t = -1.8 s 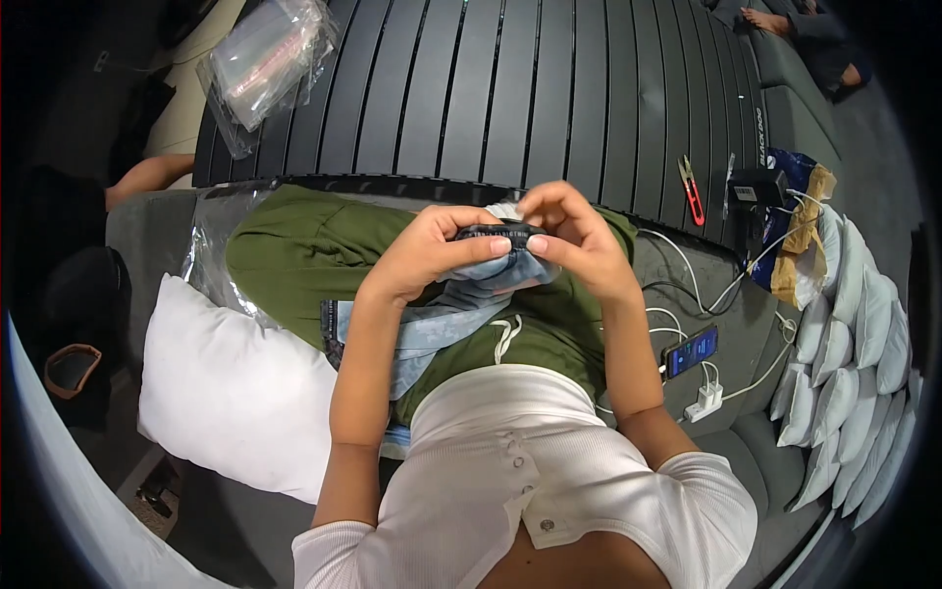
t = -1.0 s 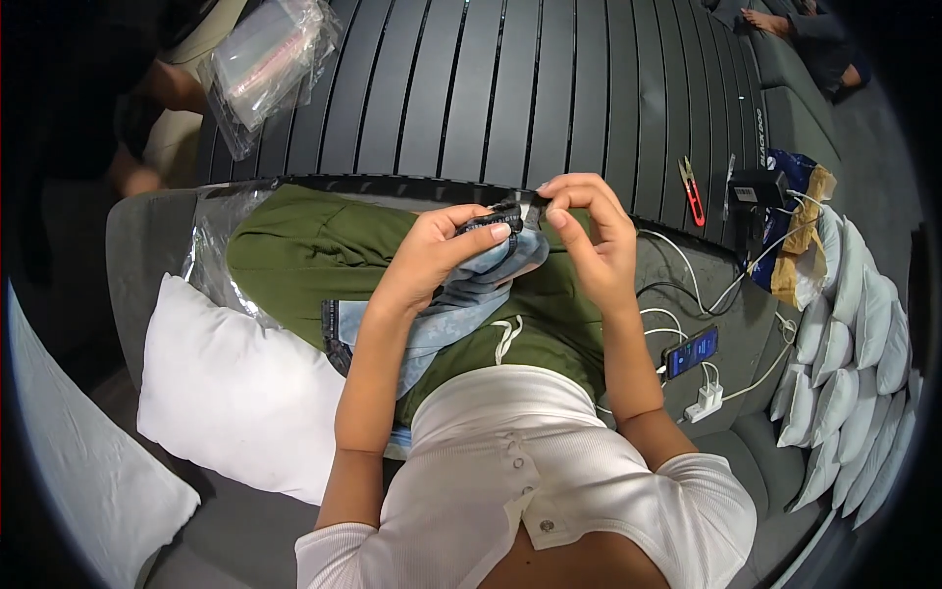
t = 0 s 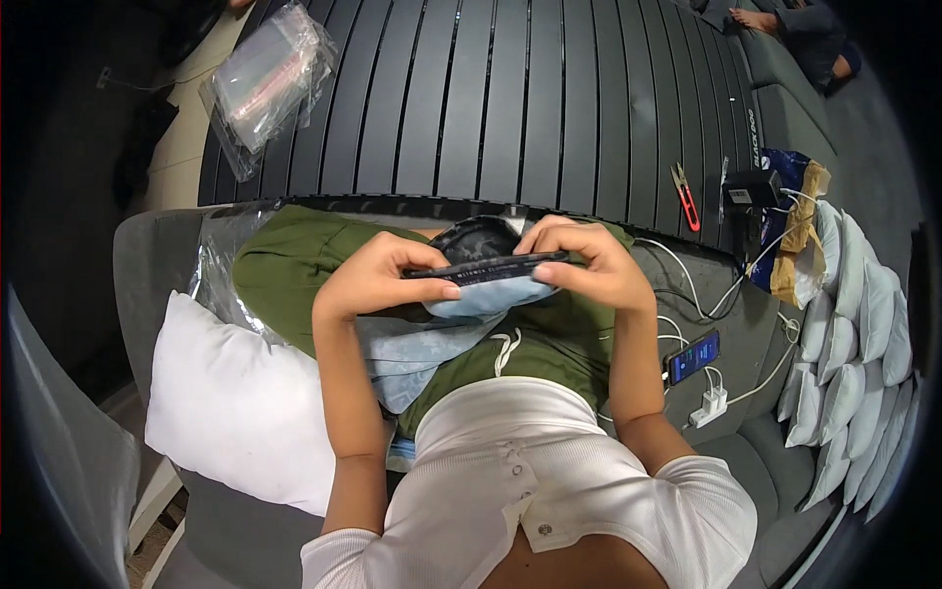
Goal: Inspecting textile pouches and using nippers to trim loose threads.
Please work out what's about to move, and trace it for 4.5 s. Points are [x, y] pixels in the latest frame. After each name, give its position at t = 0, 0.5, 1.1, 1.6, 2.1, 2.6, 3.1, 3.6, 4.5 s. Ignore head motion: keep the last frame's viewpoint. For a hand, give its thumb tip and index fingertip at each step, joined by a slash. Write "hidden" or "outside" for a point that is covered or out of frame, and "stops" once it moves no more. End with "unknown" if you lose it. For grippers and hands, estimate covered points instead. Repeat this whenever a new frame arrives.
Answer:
camouflage and light blue fabric sleeve: [453, 320] [454, 314] [464, 309] [473, 310] [416, 324] [405, 327] [392, 327] [481, 215] [639, 194]
left hand: [457, 295]/[444, 293] [457, 282]/[449, 285] [463, 259]/[457, 266] [471, 251]/[468, 226] [551, 243]/[547, 227] [547, 254]/[551, 236] [528, 293]/[525, 293] [615, 266]/[601, 253] [639, 370]/[635, 357]
right hand: [539, 282]/[542, 273] [555, 257]/[553, 257] [600, 211]/[598, 221] [594, 369]/[593, 355] [544, 298]/[540, 287] [525, 338]/[523, 329] [523, 355]/[511, 346] [536, 246]/[525, 220] [612, 58]/[581, 39]

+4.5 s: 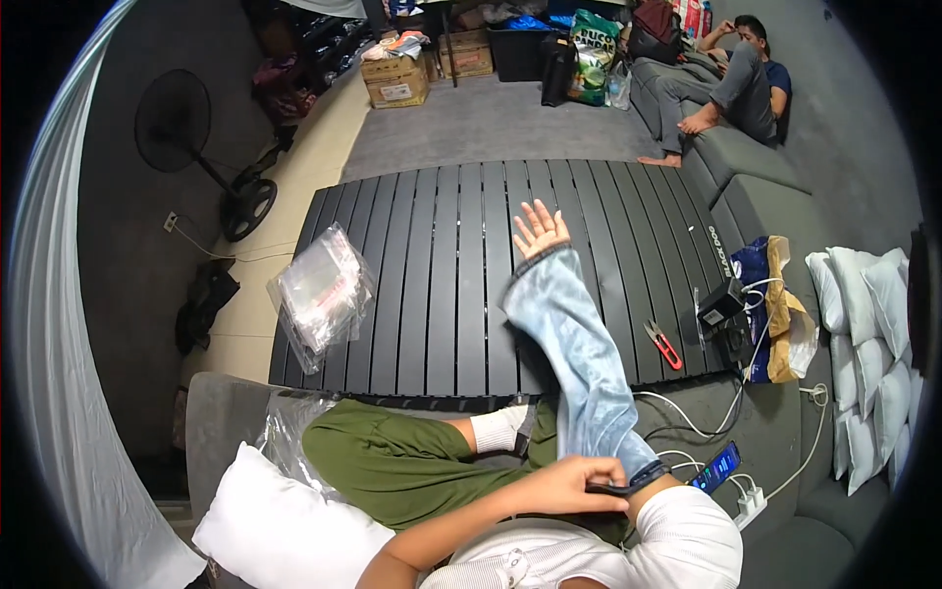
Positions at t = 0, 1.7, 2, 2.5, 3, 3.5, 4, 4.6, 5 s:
camouflage and light blue fabric sleeve: [581, 361] [454, 329] [463, 333] [475, 338] [469, 326] [443, 349] [460, 385] [487, 381] [493, 372]
red thread nippers: [664, 346] [664, 346] [664, 346] [664, 346] [664, 346] [664, 346] [644, 330] [596, 329] [495, 408]
left hand: [602, 490]/[599, 482] [393, 373]/[358, 361] [346, 367]/[339, 349] [390, 342]/[366, 332] [345, 323]/[345, 305] [375, 381]/[359, 338] [414, 415]/[406, 382] [461, 427]/[449, 392] [472, 430]/[458, 394]
right hand: [549, 251]/[524, 244] [539, 296]/[547, 299] [592, 252]/[592, 255] [569, 291]/[566, 278] [591, 253]/[587, 237] [626, 295]/[624, 286] [645, 330]/[657, 320] [606, 329]/[598, 332] [495, 424]/[506, 413]

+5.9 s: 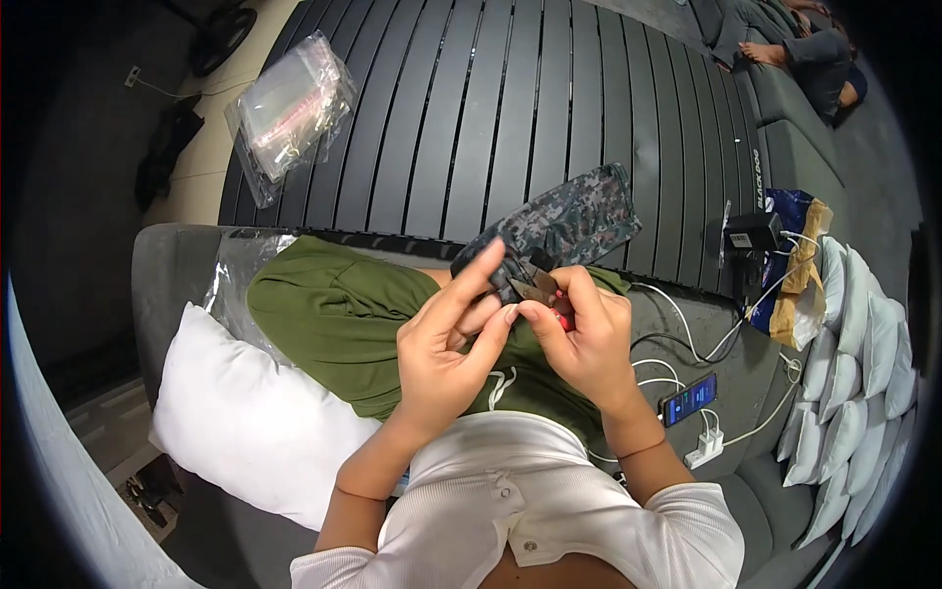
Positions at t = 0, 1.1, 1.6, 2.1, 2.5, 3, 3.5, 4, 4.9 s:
camouflage and light blue fabric sleeve: [556, 230] [548, 237] [551, 237] [551, 240] stops
red thread nippers: [549, 294] [602, 305] [559, 313] [554, 309] [590, 294] [554, 317] [550, 323] [547, 320] [553, 310]
left hand: [504, 313]/[487, 243] [494, 313]/[441, 204] [495, 298]/[461, 217] [501, 313]/[470, 224] [496, 307]/[463, 219] [500, 310]/[466, 226] [491, 310]/[456, 225] [486, 313]/[450, 225] [496, 313]/[472, 230]
right hand: [523, 302]/[552, 292] [558, 314]/[584, 282] [526, 326]/[559, 305] [523, 319]/[557, 309] [557, 300]/[585, 299] [524, 330]/[557, 313] [517, 339]/[552, 319] [515, 336]/[552, 318] [520, 326]/[563, 304]

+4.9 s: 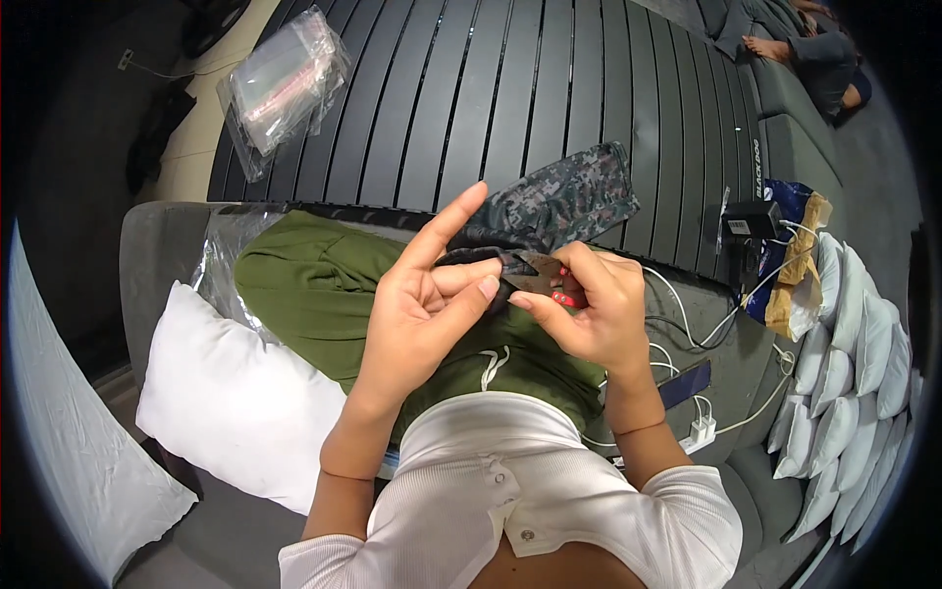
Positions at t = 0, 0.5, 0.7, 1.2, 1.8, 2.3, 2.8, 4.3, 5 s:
camouflage and light blue fabric sleeve: [545, 209] [548, 208] [549, 209] [544, 216] [529, 225] [475, 217] [477, 224] [498, 309] [507, 307]
red thread nippers: [552, 281] [547, 278] [547, 277] [641, 242] [642, 179] [687, 188] [608, 210] [587, 247] [605, 220]
left hand: [492, 282]/[468, 195] [466, 275]/[476, 209] [461, 271]/[483, 213] [495, 267]/[473, 198] [385, 236]/[387, 206] [251, 254]/[250, 226] [308, 258]/[298, 223] [500, 257]/[503, 264] [524, 278]/[535, 275]
right hand: [517, 299]/[562, 277] [517, 290]/[562, 275] [521, 289]/[564, 274] [639, 240]/[624, 253] [620, 180]/[645, 196] [675, 182]/[674, 196] [596, 209]/[609, 212] [564, 285]/[552, 272] [582, 235]/[570, 260]

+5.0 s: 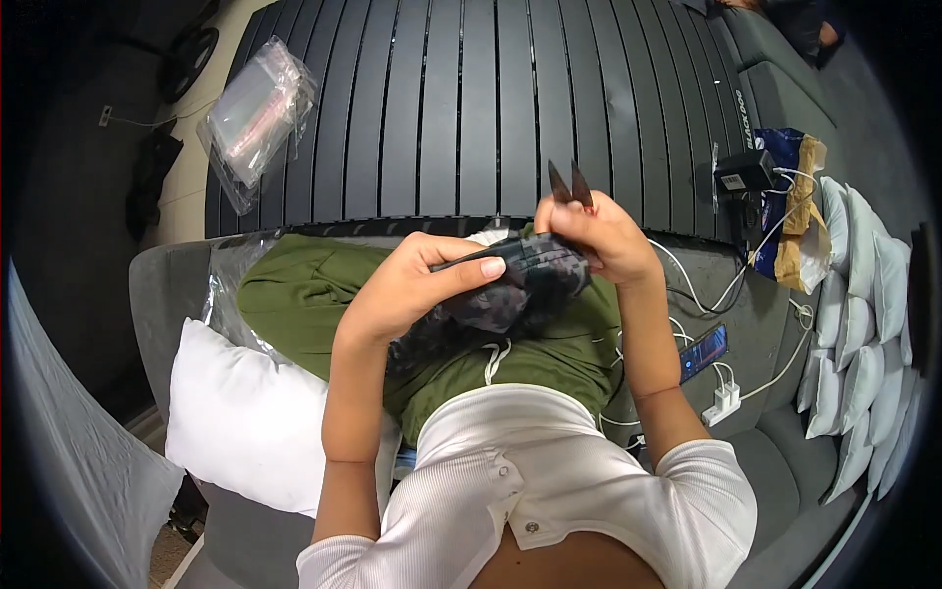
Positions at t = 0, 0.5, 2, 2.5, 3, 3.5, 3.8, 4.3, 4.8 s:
camouflage and light blue fabric sleeve: [486, 299] [483, 285] [475, 307] [473, 294] [470, 302] [470, 298] [470, 294] [487, 294] [469, 283]
red thread nippers: [574, 196] [562, 257] [527, 276] [565, 238] [529, 276] [531, 287] [531, 286] [570, 269] [603, 196]
left hand: [496, 268]/[511, 263] [467, 247]/[475, 265] [477, 274]/[482, 258] [470, 279]/[462, 259] [472, 295]/[469, 274] [482, 308]/[477, 292] [484, 311]/[481, 290] [484, 307]/[480, 289] [450, 255]/[451, 242]
right hand: [551, 215]/[546, 243] [542, 279]/[570, 264] [504, 302]/[553, 285] [540, 260]/[570, 230] [505, 307]/[535, 281] [509, 326]/[552, 291] [507, 326]/[553, 292] [535, 302]/[571, 275] [555, 235]/[592, 225]

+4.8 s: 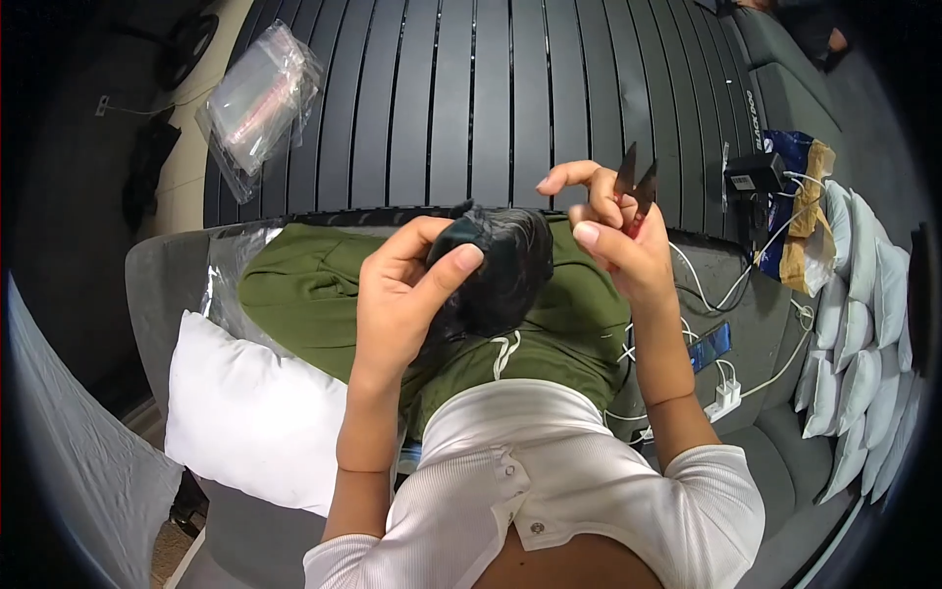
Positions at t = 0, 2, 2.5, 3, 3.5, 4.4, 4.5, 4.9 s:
camouflage and light blue fabric sleeve: [493, 280] [517, 288] [542, 225] [521, 220] [526, 219] [487, 135] stops
red thread nippers: [636, 196] [634, 228] [715, 144] [683, 151] [691, 177] stops
left hand: [473, 250]/[474, 236] [507, 273]/[515, 253] [445, 240]/[426, 211] [416, 306]/[404, 279] [406, 296]/[397, 287] [350, 143]/[338, 138] [349, 146]/[338, 150] [357, 129]/[346, 150]
right hand: [581, 232]/[617, 223] [620, 250]/[638, 246] [654, 152]/[687, 164] [674, 145]/[690, 149] [637, 129]/[646, 132] [629, 128]/[637, 137] [627, 128]/[637, 137] [632, 123]/[628, 124]

